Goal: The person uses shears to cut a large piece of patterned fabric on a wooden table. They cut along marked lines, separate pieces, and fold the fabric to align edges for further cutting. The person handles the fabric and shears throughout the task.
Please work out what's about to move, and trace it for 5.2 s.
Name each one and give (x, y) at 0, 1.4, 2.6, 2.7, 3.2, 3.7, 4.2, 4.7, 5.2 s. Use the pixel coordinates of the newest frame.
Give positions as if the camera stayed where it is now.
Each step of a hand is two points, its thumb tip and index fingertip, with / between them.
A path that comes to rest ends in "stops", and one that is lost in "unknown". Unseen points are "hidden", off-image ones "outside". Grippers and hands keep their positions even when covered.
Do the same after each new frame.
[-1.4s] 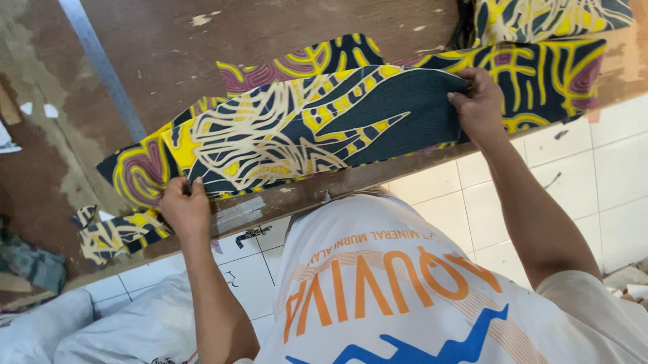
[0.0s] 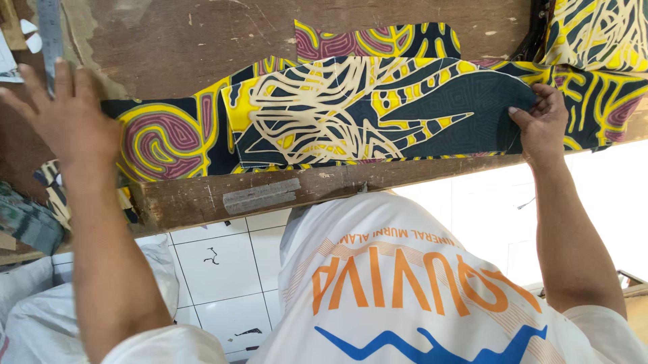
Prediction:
dark teal fabric panel with cream and yellow pattern: (375, 111) (388, 129) (395, 123) (391, 120) (377, 113) (366, 110) (362, 135) stops
black shears: (534, 35) (534, 35) (534, 35) (534, 35) (534, 35) (534, 35) (534, 35) (534, 35) (517, 54)
long metal ruler: (52, 40) hidden (74, 67) stops
left hand: (115, 106)/(80, 48) (216, 150)/(208, 159) (220, 145)/(210, 145) (224, 141)/(213, 141) (226, 133)/(217, 136) (229, 131)/(222, 138) (296, 128)/(278, 93) (206, 160)/(182, 133) (192, 154)/(168, 124)
right hand: (504, 99)/(528, 72) (502, 107)/(515, 93) (475, 116)/(490, 89) (436, 123)/(456, 90) (419, 123)/(438, 84) (421, 119)/(441, 79) (420, 124)/(440, 84) (355, 151)/(372, 111) (470, 81)/(477, 76)

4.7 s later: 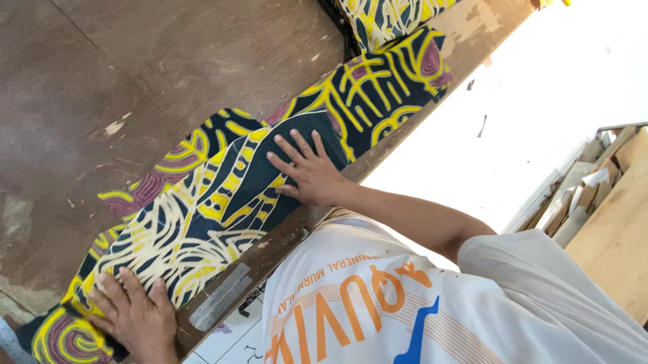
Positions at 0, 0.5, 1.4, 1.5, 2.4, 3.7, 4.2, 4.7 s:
black shears: (344, 32) (340, 43) outside outside (330, 248) (357, 196) (360, 201) (360, 195)
left hand: (161, 280)/(127, 271) (148, 282)/(112, 271) (290, 170)/(272, 146) (294, 165)/(269, 141) (296, 235)/(300, 235) (333, 184)/(329, 171) stops
right hand: (276, 192)/(266, 153) (328, 80)/(331, 72) outside (306, 6)/outside (360, 256)/(341, 247) (359, 227)/(367, 231) (359, 228)/(366, 234) (356, 216)/(364, 226)

